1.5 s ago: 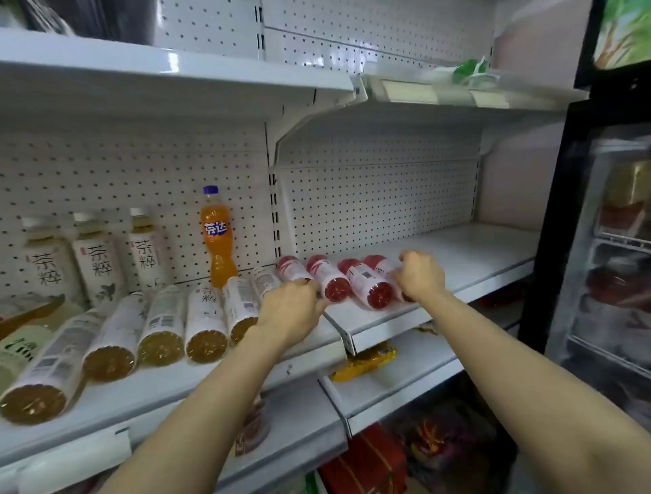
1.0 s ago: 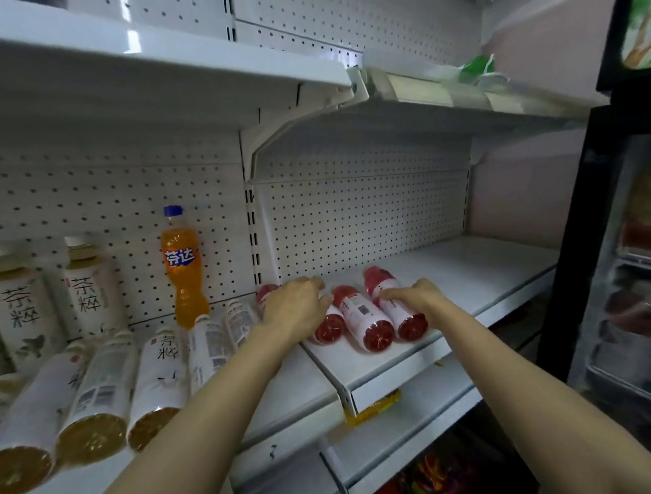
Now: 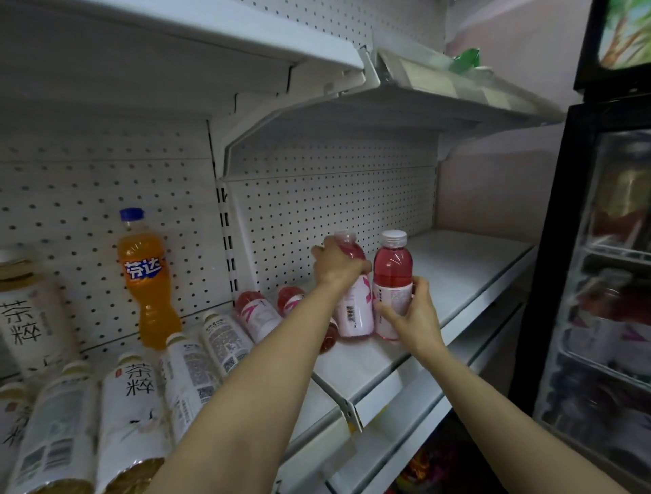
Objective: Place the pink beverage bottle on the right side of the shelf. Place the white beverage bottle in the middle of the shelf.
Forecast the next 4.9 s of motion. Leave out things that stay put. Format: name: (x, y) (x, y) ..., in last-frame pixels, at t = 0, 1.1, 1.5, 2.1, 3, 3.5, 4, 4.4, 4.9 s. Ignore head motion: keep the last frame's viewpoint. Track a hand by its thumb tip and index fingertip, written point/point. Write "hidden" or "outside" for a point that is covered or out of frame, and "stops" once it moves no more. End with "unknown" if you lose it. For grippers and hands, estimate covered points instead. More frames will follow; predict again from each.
pink drink bottle: (352, 290) (322, 267) stops
pink drink bottle: (297, 305) (314, 323) (307, 292) (295, 292) (312, 304) (351, 310) (352, 314) (357, 305) (357, 305)
pink drink bottle: (258, 315) (258, 315) (258, 315) (263, 323) (271, 307) (310, 307) stops
white-label tea bottle: (228, 342) (228, 342) (228, 342) (228, 342) (228, 342) (228, 342) (228, 342) (232, 359) (227, 321)
left hand: (369, 267)/(336, 242) (330, 296)/(291, 288) (328, 275)/(308, 251) (273, 291)/(256, 284) (290, 283)/(265, 240) (336, 293)/(312, 240) (253, 295)/(247, 243) (199, 352)/(178, 346) (204, 355)/(179, 347)
right hand: (374, 303)/(402, 279) (380, 268)/(402, 227) (361, 275)/(379, 237) (297, 278)/(299, 232) (306, 290)/(314, 239) (338, 294)/(354, 240) (347, 299)/(357, 244) (233, 345)/(245, 329) (221, 325)/(244, 317)

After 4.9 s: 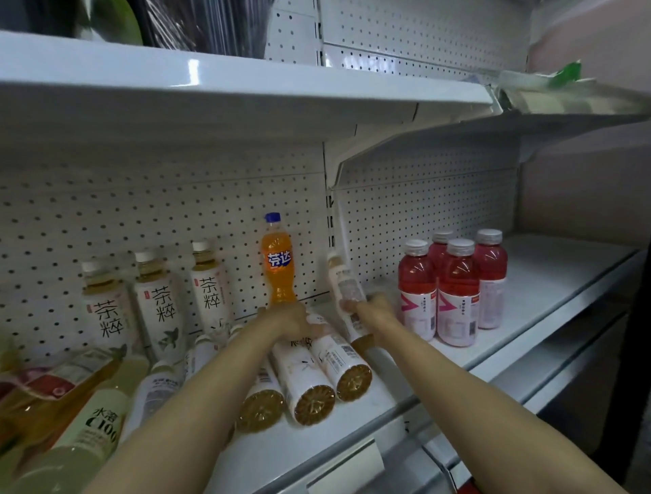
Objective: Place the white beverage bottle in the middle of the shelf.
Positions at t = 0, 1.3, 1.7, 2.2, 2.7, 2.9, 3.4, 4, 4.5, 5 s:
white-label tea bottle: (349, 300) (347, 262) stops
white-label tea bottle: (339, 361) (339, 355) (348, 305) (362, 303) stops
white-label tea bottle: (302, 378) (302, 378) (315, 380) (317, 309) (319, 297) (320, 288) stops
white-label tea bottle: (258, 392) (258, 392) (258, 392) (258, 392) (258, 392) (299, 387) (306, 350) (331, 342) (328, 333) (301, 328)
white-label tea bottle: (201, 356) (201, 356) (201, 356) (201, 356) (201, 356) (201, 356) (201, 356) (230, 398) (239, 386) (228, 308)
left hand: (330, 327)/(305, 321) (308, 314)/(284, 310) (331, 335)/(304, 337) (340, 286)/(310, 266) (332, 317)/(302, 277) (321, 338)/(292, 330) (320, 312)/(293, 283) (280, 307)/(249, 319) (265, 344)/(241, 343) (250, 296)/(199, 280)
right hand: (339, 305)/(353, 301) (324, 353)/(334, 336) (340, 335)/(361, 295) (348, 334)/(371, 298) (348, 329)/(375, 288) (348, 329)/(375, 289) (350, 316)/(366, 287) (303, 338)/(333, 292) (304, 341)/(333, 291) (297, 340)/(322, 297)

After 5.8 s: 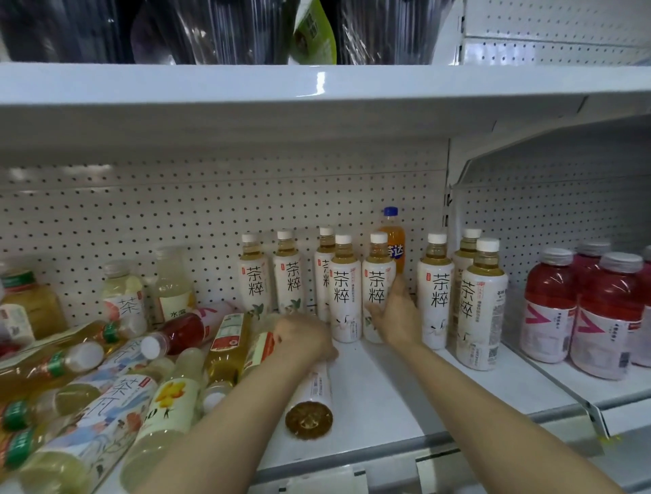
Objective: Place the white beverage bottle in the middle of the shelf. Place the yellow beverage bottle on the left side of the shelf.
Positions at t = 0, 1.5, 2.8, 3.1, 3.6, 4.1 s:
white-label tea bottle: (310, 392) (350, 308) (339, 305) stops
pale lemon C100 bottle: (260, 348) (272, 376) (273, 332) (276, 332) (270, 326) (311, 326)
yellow tea bottle with green neck band: (227, 354) (227, 354) (235, 371) (229, 318) (220, 315) (243, 329)
left hand: (333, 346)/(305, 332) (291, 340)/(270, 337) (228, 368)/(259, 354) (233, 332)/(238, 296) (223, 309)/(226, 291) (243, 327)/(244, 307)
right hand: (367, 302)/(392, 279) (338, 327)/(375, 296) (262, 353)/(293, 318) (265, 353)/(295, 324) (259, 345)/(288, 318) (297, 339)/(328, 316)

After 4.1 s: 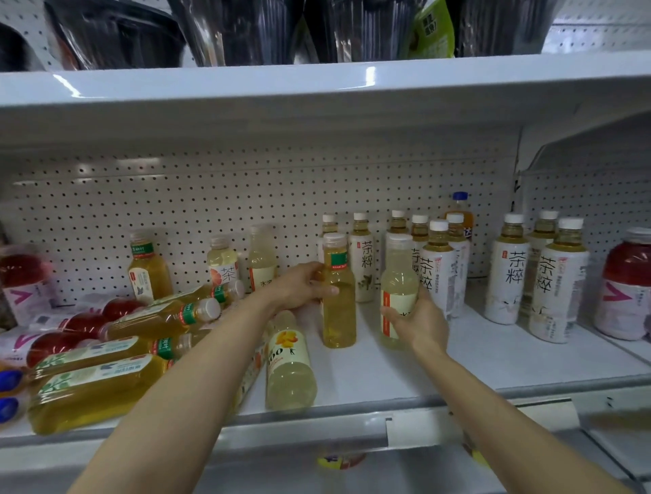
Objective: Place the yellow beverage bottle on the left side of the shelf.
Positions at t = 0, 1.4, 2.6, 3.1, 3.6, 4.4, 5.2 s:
yellow tea bottle with green neck band: (338, 292) (333, 288) (321, 277) stops
pink drink bottle: hidden (279, 277) (411, 315) (457, 314) stops
pale lemon C100 bottle: (289, 362) (289, 362) (290, 370) (295, 341) (322, 319) (324, 316) (329, 316)
tea bottle with blue illustrated label: (250, 372) (250, 372) (250, 372) (250, 372) (250, 372) (234, 384) (260, 285)
left hand: (337, 291)/(333, 275) (275, 247)/(268, 241) (306, 320)/(282, 331) (319, 325)/(298, 323) (351, 326)/(300, 292) (278, 345)/(246, 339) (289, 286)/(247, 267)
right hand: (382, 305)/(407, 287) (315, 302)/(341, 271) (385, 327)/(414, 299) (432, 320)/(464, 299) (431, 320)/(464, 299) (297, 339)/(335, 304) (308, 338)/(338, 306)

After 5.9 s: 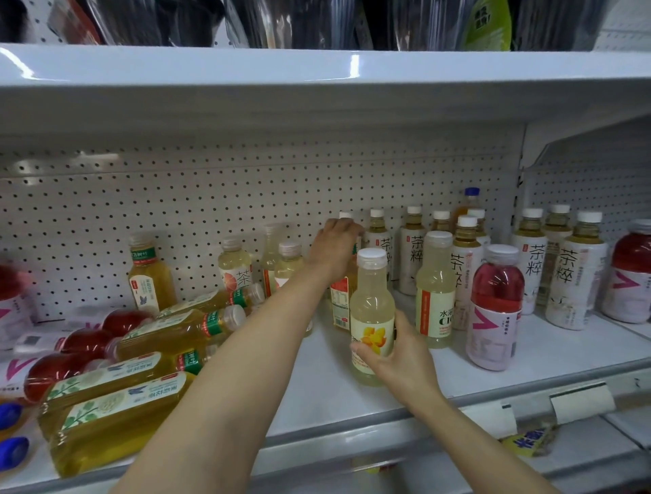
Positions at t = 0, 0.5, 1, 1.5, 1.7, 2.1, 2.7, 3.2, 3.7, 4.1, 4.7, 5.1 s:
pale lemon C100 bottle: (372, 316) (361, 313) (323, 304) (393, 293) stops
yellow tea bottle with green neck band: (175, 332) (175, 332) (175, 332) (175, 332) (175, 332) (175, 332) (198, 326) (170, 300) (230, 289) (252, 280) (208, 283) (180, 299)
yellow tea bottle with green neck band: (214, 303) (214, 303) (214, 303) (214, 303) (214, 303) (214, 303) (214, 303) (214, 303) (214, 303) (193, 307) (150, 287) (34, 287)
left hand: (350, 257)/(360, 227) (341, 266)/(338, 210) (294, 275)/(306, 234) (295, 271)/(308, 230) (294, 271)/(309, 231) (287, 285)/(299, 233) (224, 338)/(223, 302) (169, 264)/(166, 254) (197, 222)/(217, 235) (221, 307)/(230, 275) (185, 278)/(181, 275) (175, 256)/(174, 228)
right hand: (351, 344)/(375, 310) (339, 341)/(366, 309) (300, 328)/(331, 300) (371, 315)/(405, 290) (371, 313)/(400, 295) (374, 315)/(404, 283) (298, 353)/(292, 314) (260, 328)/(255, 312) (204, 304)/(219, 285) (229, 296)/(245, 282) (184, 302)/(212, 278) (166, 321)/(193, 296)

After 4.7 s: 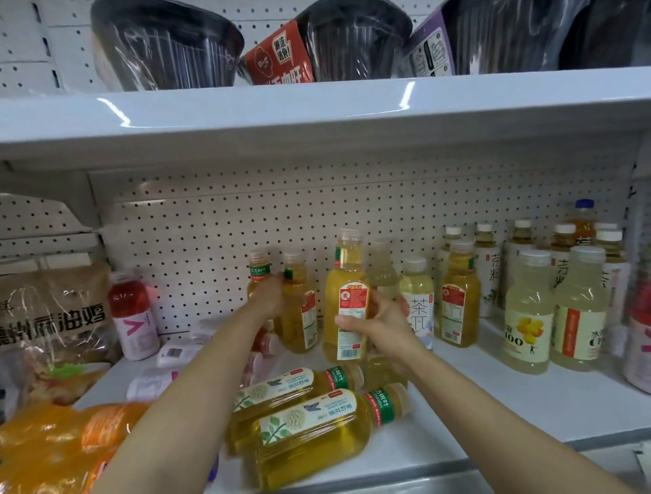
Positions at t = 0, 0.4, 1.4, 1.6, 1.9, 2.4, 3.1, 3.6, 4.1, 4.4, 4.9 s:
tea bottle with blue illustrated label: (382, 369) (382, 369) (371, 321) (368, 309) (361, 318) (360, 300) (360, 300) (360, 300) (360, 300) (360, 300) hidden
yellow tea bottle with green neck band: (347, 299) (313, 315) (306, 321) (305, 322) (307, 323) (317, 315) stops
yellow tea bottle with green neck band: (320, 433) (320, 433) (320, 433) (320, 433) (320, 433) (321, 427) (361, 346) (378, 342) (372, 336) stops
yellow tea bottle with green neck band: (285, 397) (285, 397) (285, 397) (285, 397) (285, 397) (285, 397) (285, 397) (291, 393) (301, 356) (307, 350) (307, 348)
left hand: (301, 294)/(294, 290) (319, 273)/(305, 245) (316, 305)/(306, 263) (316, 304)/(306, 263) (315, 306)/(305, 259) (376, 446)/(353, 384) (389, 333)/(341, 319) (320, 381)/(285, 343) (339, 374)/(278, 344) (334, 391)/(285, 362) (276, 421)/(265, 373)
right hand: (333, 319)/(348, 294) (300, 337)/(316, 312) (364, 320)/(386, 320) (352, 326)/(388, 302) (347, 341)/(388, 301) (373, 358)/(381, 347) (350, 374)/(372, 342) (373, 381)/(381, 340) (371, 377)/(383, 337) (376, 371)/(385, 334) (376, 370)/(381, 339)

